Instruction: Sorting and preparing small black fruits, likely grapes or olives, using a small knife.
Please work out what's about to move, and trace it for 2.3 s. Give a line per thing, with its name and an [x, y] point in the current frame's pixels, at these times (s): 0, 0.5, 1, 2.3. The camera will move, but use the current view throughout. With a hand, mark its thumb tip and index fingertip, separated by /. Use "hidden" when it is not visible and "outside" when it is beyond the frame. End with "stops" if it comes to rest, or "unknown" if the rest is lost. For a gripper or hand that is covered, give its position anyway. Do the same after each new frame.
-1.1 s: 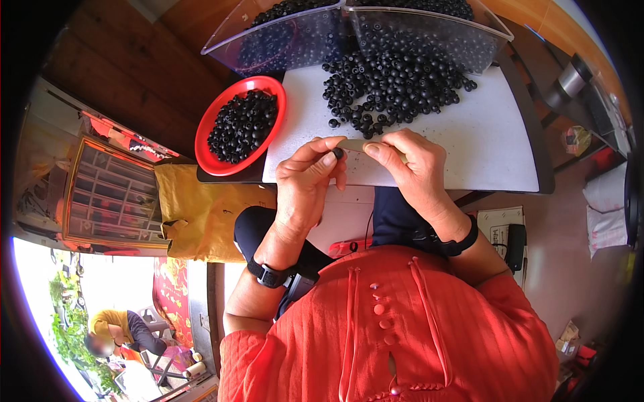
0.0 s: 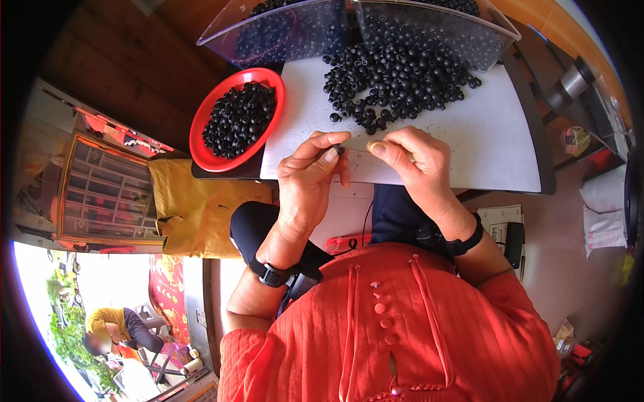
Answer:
small black fruit: [335, 118] [335, 118] [335, 118] [319, 127]
left hand: [333, 151]/[344, 135] [247, 120]/[250, 105] [313, 127]/[313, 116] [334, 129]/[327, 119]

